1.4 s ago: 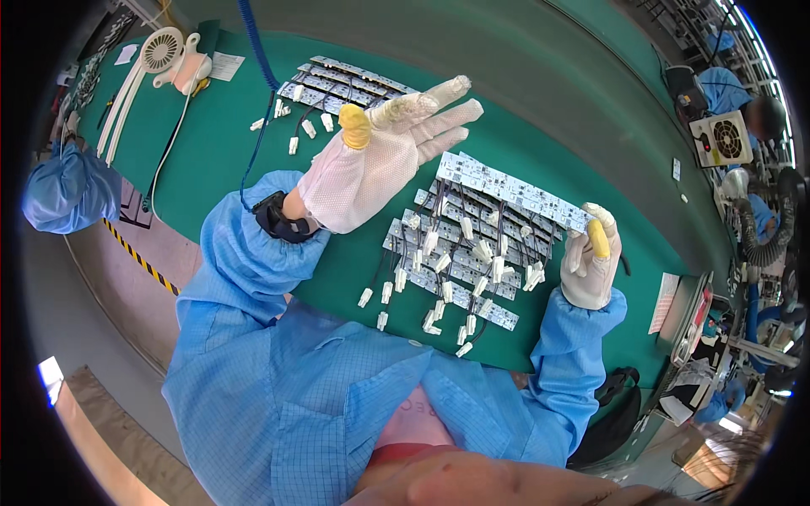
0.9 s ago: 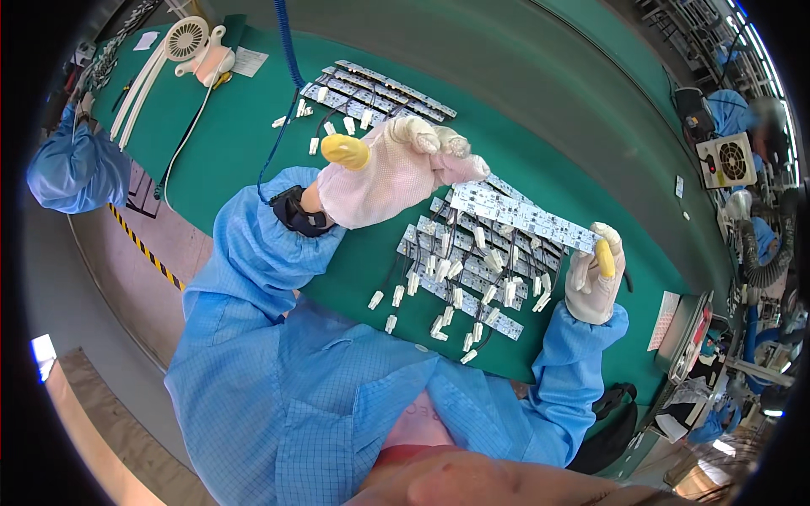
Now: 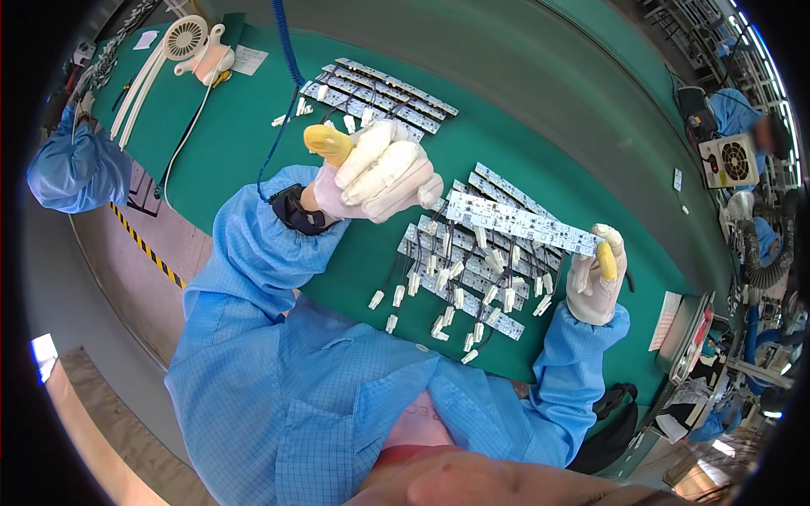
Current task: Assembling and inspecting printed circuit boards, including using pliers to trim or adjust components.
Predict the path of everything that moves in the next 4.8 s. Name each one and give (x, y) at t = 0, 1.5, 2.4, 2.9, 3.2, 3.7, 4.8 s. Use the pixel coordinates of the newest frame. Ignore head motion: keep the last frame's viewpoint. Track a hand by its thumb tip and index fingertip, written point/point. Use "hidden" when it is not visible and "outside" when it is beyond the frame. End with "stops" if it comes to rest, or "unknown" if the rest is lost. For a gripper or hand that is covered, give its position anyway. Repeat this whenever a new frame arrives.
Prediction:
long white circuit board strip with wired connectors: (524, 224) (521, 181) stops
cutting pliers with black and yellow handles: (630, 280) (630, 280) (456, 230) stops
left hand: (319, 139)/(334, 186) (339, 195)/(346, 231) (332, 217)/(352, 246) (340, 213)/(346, 252) (344, 208)/(348, 253) (348, 226)/(347, 250) (342, 213)/(348, 242)
right hand: (607, 250)/(598, 224) (606, 281)/(637, 260) (460, 247)/(496, 187) (465, 245)/(497, 182) (474, 239)/(488, 180) (470, 237)/(499, 182) (474, 239)/(492, 181)

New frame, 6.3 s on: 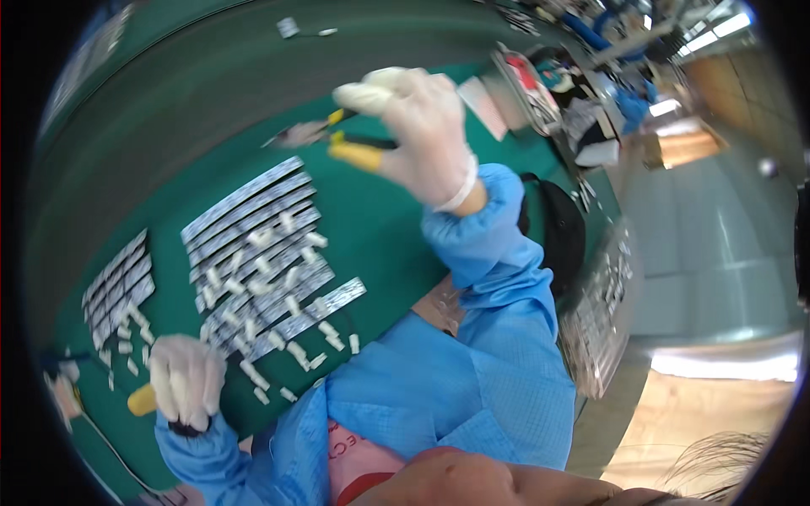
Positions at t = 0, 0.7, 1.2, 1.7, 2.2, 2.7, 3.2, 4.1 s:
cutting pliers with black and yellow handles: (324, 129) (566, 140) (566, 141) (566, 142) (566, 142) (566, 141) (564, 138) hidden
left hand: (157, 401)/(172, 412) (137, 333)/(156, 388) (133, 343)/(152, 390) (132, 347)/(152, 390) (137, 352)/(155, 391) (135, 345)/(155, 389) (134, 339)/(154, 390) (142, 408)/(169, 428)
right hand: (349, 147)/(346, 98) (571, 147)/(581, 134) (570, 147)/(576, 135) (567, 150)/(577, 134) (568, 150)/(579, 134) (566, 151)/(574, 137) (571, 143)/(572, 130) (424, 158)/(424, 129)

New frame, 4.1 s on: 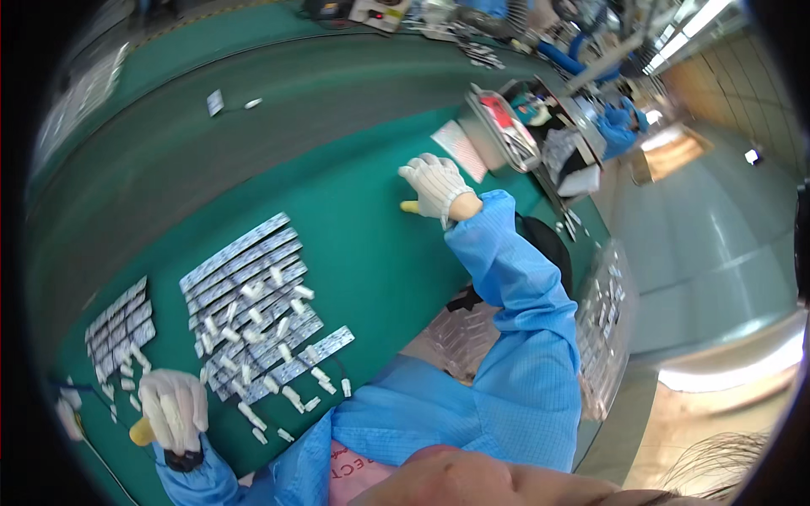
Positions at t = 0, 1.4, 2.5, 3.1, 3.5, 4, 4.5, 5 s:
small white LED circuit board with one connector: (215, 102) (246, 401) (263, 409) (263, 411) (264, 405) (265, 399) stops
left hand: (144, 424)/(168, 446) (264, 421)/(284, 401) (261, 399)/(244, 365) (274, 406)/(246, 367) (275, 405)/(245, 362) (254, 404)/(238, 372) (259, 386)/(237, 356) (255, 383)/(243, 352)
right hand: (408, 204)/(408, 176) (284, 372)/(241, 345) (301, 390)/(279, 359) (301, 393)/(276, 367) (303, 394)/(279, 362) (303, 379)/(272, 366) (306, 398)/(273, 381) (302, 403)/(273, 374)

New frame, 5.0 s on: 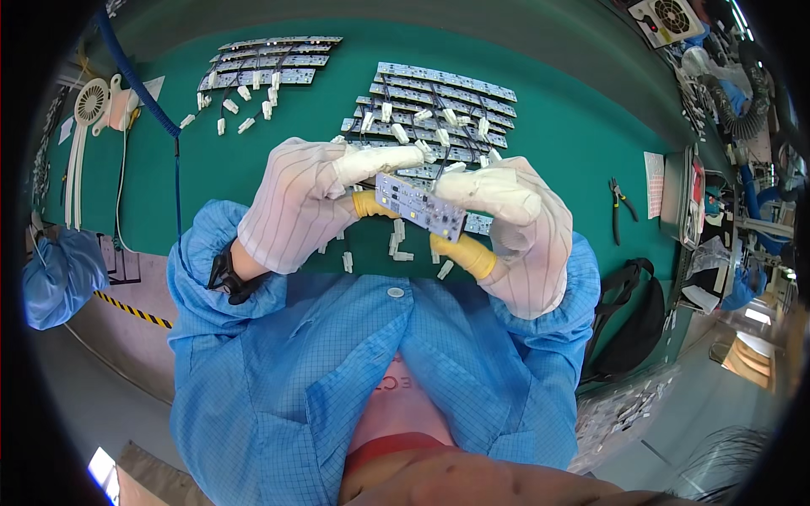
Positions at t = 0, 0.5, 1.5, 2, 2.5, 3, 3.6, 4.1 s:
long white circuit board strip with wired connectors: (449, 78) (449, 78) (449, 78) (449, 78) (451, 78) (429, 92) stops
small white LED circuit board with one connector: (420, 206) (418, 183) (390, 132) (262, 41) (256, 35) (246, 25) stops
left hand: (386, 196)/(415, 153) (367, 191)/(385, 163) (365, 142)/(377, 97) (236, 45)/(248, 23) (308, 52)/(324, 4) (380, 130)/(382, 71) (375, 124)/(376, 81) (373, 133)/(374, 83)
right hand: (430, 250)/(455, 189) (449, 210)/(466, 166) (433, 180)/(431, 120) (501, 85)/(517, 62) (489, 103)/(500, 87) (522, 107)/(523, 98) (544, 98)/(523, 85) (543, 101)/(532, 88)

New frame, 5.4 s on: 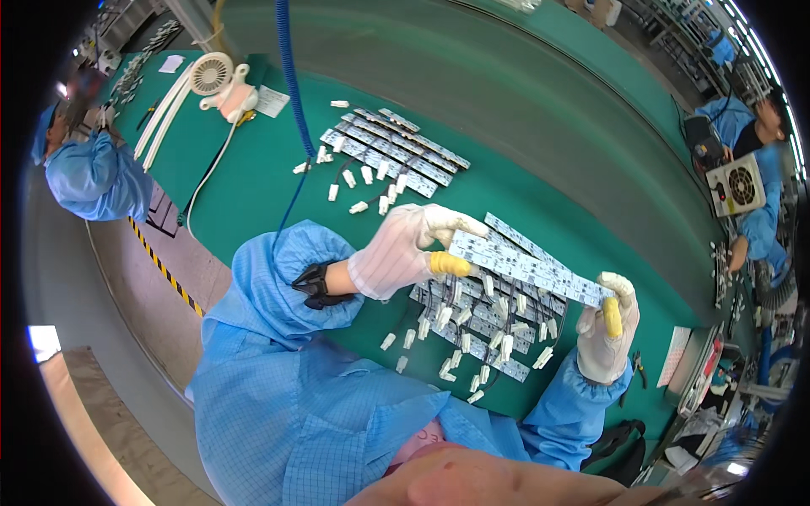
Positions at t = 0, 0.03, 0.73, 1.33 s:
right hand: (615, 298)/(605, 273) (615, 299)/(604, 272) (615, 316)/(608, 278) (612, 298)/(608, 278)

